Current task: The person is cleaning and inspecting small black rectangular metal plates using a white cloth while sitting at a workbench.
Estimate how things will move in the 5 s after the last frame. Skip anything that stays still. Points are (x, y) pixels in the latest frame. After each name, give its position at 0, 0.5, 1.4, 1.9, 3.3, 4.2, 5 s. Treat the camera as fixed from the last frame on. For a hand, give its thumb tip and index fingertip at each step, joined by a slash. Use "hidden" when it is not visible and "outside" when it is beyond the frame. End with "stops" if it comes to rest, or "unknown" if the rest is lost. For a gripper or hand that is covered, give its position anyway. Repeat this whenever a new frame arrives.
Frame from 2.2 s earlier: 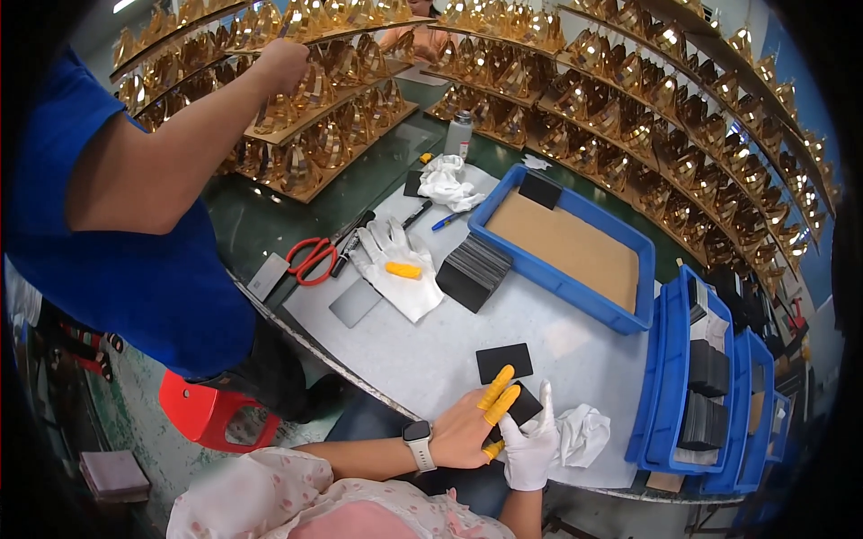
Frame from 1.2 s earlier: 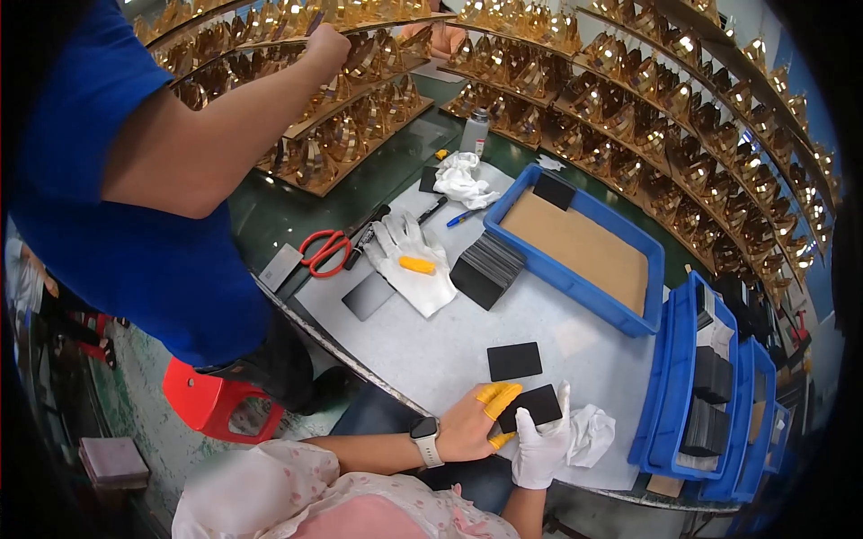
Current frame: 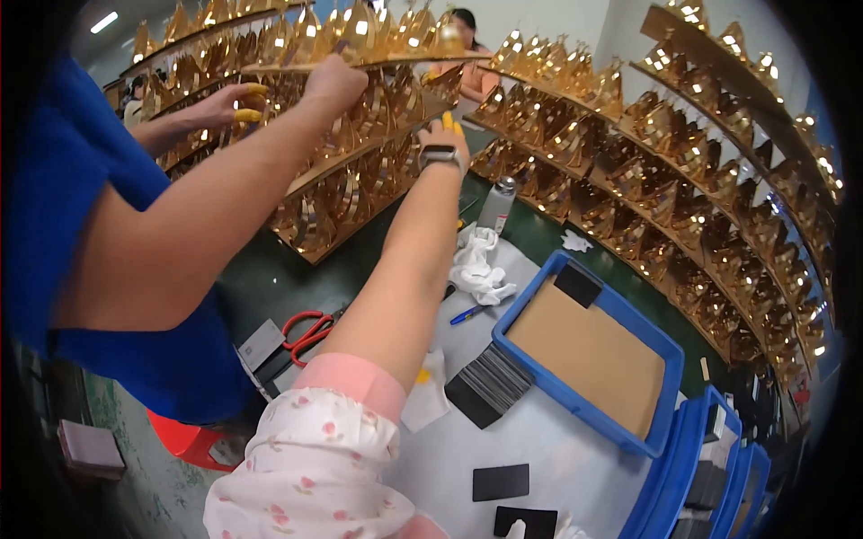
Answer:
black rectangular metal plate: (526, 523) (533, 523) (533, 531) (525, 534) (500, 532) stops
left hand: (452, 143)/(441, 129) (555, 179)/(572, 151) outside/(528, 512) outside/(519, 512) outside/(497, 505) outside/(487, 501) outside/(485, 487)
right hand: (514, 523)/(564, 521) (517, 513)/(562, 497) (516, 528)/(558, 511) (510, 529)/(558, 511) (516, 527)/(559, 510) (521, 526)/(562, 509) outside/(603, 506)

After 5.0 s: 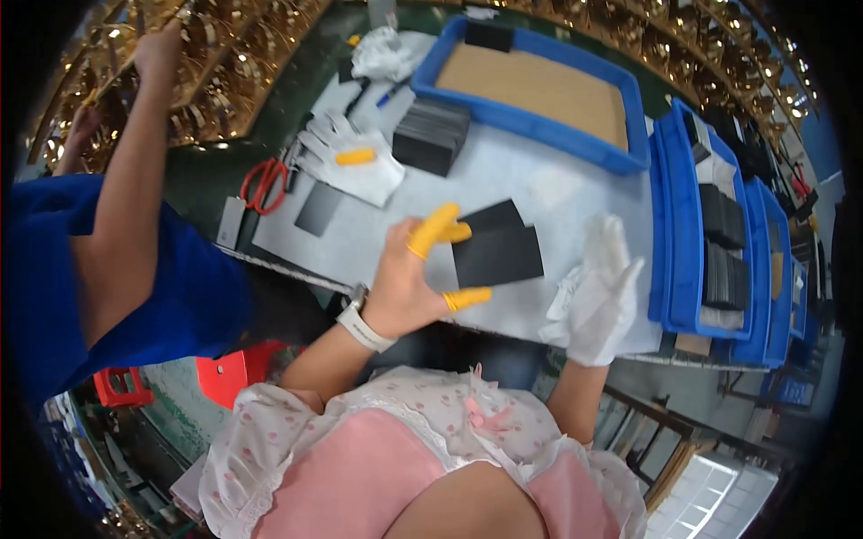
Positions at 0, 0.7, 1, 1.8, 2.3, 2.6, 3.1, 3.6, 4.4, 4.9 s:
black rectangular metal plate: (498, 256) (500, 270) (488, 224) (484, 256) (480, 260) (484, 254) (475, 246) (469, 245) (467, 245) (491, 242)
left hand: (469, 289)/(449, 200) (465, 297)/(452, 203) (480, 297)/(459, 223) (449, 285)/(460, 225) (439, 287)/(456, 228) (456, 291)/(440, 220) (444, 282)/(428, 214) (441, 282)/(423, 217) (441, 277)/(422, 222) (475, 292)/(461, 217)
right hand: (632, 254)/(607, 215) (528, 236)/(538, 203) (506, 232)/(529, 204) (527, 205)/(560, 180) (508, 230)/(521, 196) (510, 222)/(525, 192) (558, 225)/(566, 207) (554, 235)/(560, 217) (550, 240)/(588, 207) (460, 248)/(469, 218)

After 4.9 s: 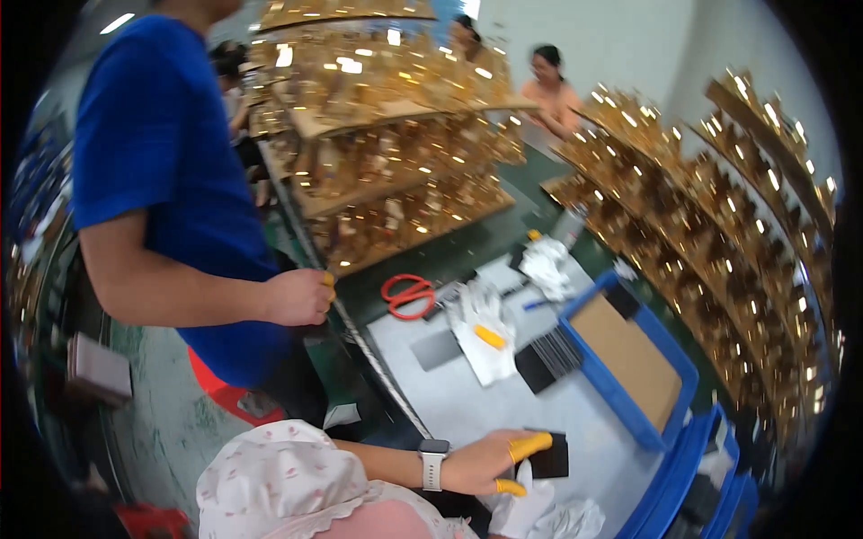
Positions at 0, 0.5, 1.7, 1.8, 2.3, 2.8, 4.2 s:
black rectangular metal plate: (543, 458) (526, 463) (520, 465) (520, 464) (522, 466) (523, 454) (516, 467)
left hand: (515, 485)/(540, 434) (483, 480)/(522, 432) (480, 472)/(506, 430) (481, 471)/(504, 431) (484, 471)/(508, 432) (485, 467)/(503, 425) (476, 480)/(498, 410)
right hand: (516, 450)/(533, 433) (486, 463)/(508, 443) (594, 458)/(589, 443) (593, 457)/(590, 442) (578, 442)/(590, 429) (573, 449)/(573, 437) (587, 456)/(603, 444)

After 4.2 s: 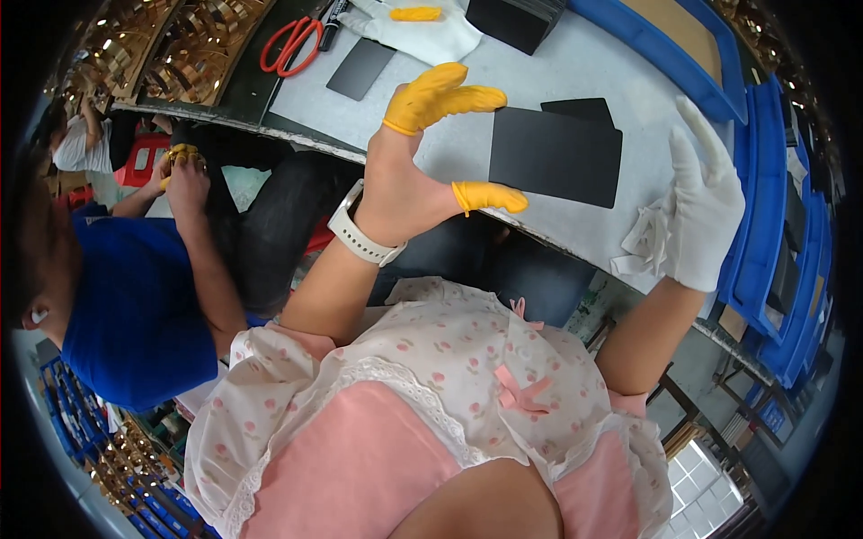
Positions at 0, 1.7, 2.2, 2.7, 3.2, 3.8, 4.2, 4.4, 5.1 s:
black rectangular metal plate: (556, 156) (622, 144) (561, 180) (561, 180) (565, 175) (567, 177) (567, 173) stops
left hand: (505, 204)/(462, 62) (537, 219)/(511, 84) (523, 210)/(530, 90) (520, 219)/(522, 82) (518, 216)/(520, 122) (512, 222)/(521, 123) (514, 220)/(518, 116) (515, 211)/(521, 117) (520, 203)/(522, 108)
right hand: (662, 119)/(676, 100) (579, 162)/(590, 124) (591, 141)/(614, 120) (597, 134)/(626, 104) (619, 128)/(635, 97) (621, 129)/(633, 100) (633, 128)/(635, 100) (633, 129)/(631, 102) (580, 128)/(567, 94)

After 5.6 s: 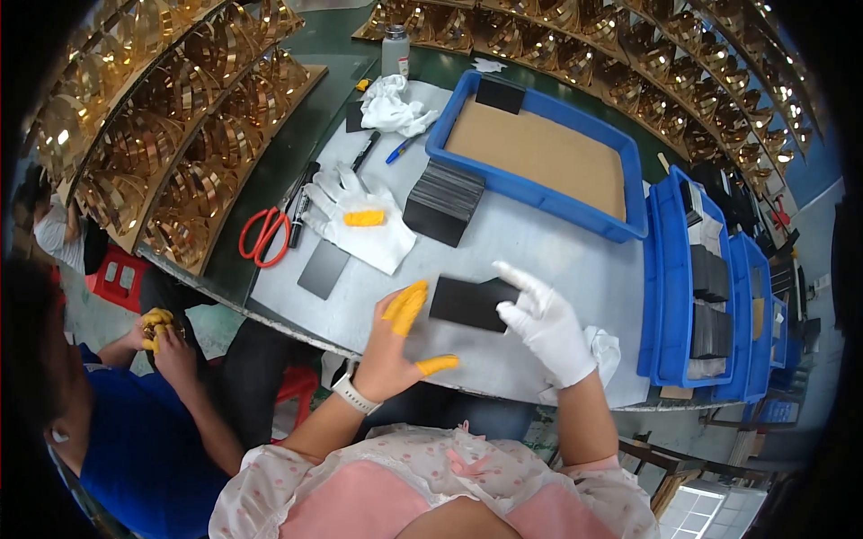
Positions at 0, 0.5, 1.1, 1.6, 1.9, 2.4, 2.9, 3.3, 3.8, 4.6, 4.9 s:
black rectangular metal plate: (471, 303) (505, 102) (493, 100) (493, 100) hidden hidden hidden hidden hidden hidden hidden
black rectangular metal plate: (502, 291) (502, 291) (502, 291) (495, 298) (520, 327) (518, 344) (505, 349) (478, 318) (476, 344) (478, 342) (471, 335)
left hand: (443, 351)/(425, 288) (402, 321)/(391, 295) (396, 318)/(394, 295) (471, 325)/(457, 273) (487, 349)/(475, 300) (481, 371)/(465, 309) (470, 381)/(453, 311) (482, 381)/(459, 307) (464, 371)/(436, 280) (451, 375)/(436, 306) (448, 368)/(429, 307)
right hand: (493, 305)/(491, 260) (508, 103)/(519, 81) (526, 131)/(551, 103) (592, 366)/(604, 336) (523, 376)/(512, 335) (528, 357)/(564, 317) (561, 313)/(560, 283) (508, 321)/(539, 291) (559, 298)/(582, 282) (489, 315)/(504, 281) (547, 314)/(571, 277)

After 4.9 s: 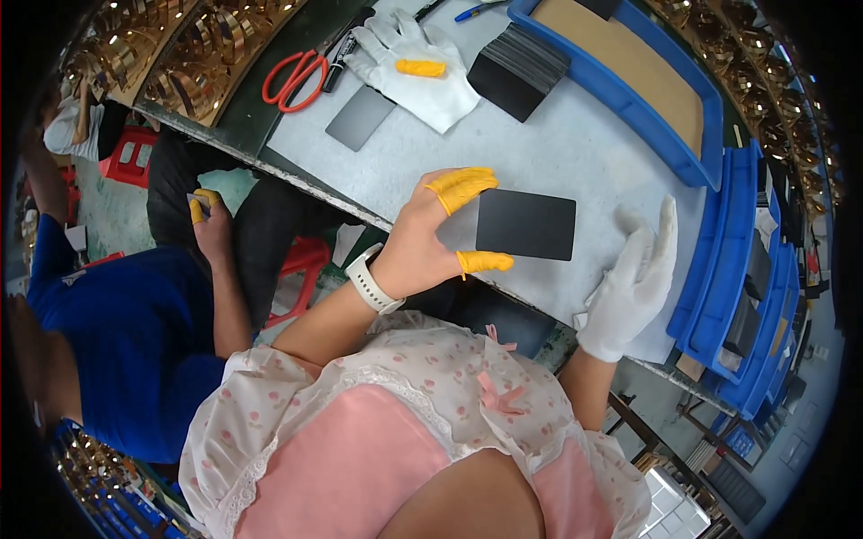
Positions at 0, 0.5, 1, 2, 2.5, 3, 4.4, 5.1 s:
black rectangular metal plate: (526, 225) (546, 201) (532, 242) (534, 241) (532, 246) (537, 252) (538, 241) (536, 248)
left hand: (491, 258)/(486, 177) (501, 270)/(492, 170) (493, 276)/(489, 165) (489, 269)/(487, 162) (488, 279)/(482, 171) (488, 282)/(479, 176) (488, 283)/(474, 158) (488, 288)/(495, 207)
right hand: (619, 228)/(652, 196) (532, 226)/(548, 198) (611, 209)/(632, 191) (567, 206)/(576, 175) (506, 238)/(558, 162) (545, 231)/(593, 170) (573, 223)/(597, 185) (574, 217)/(588, 187)

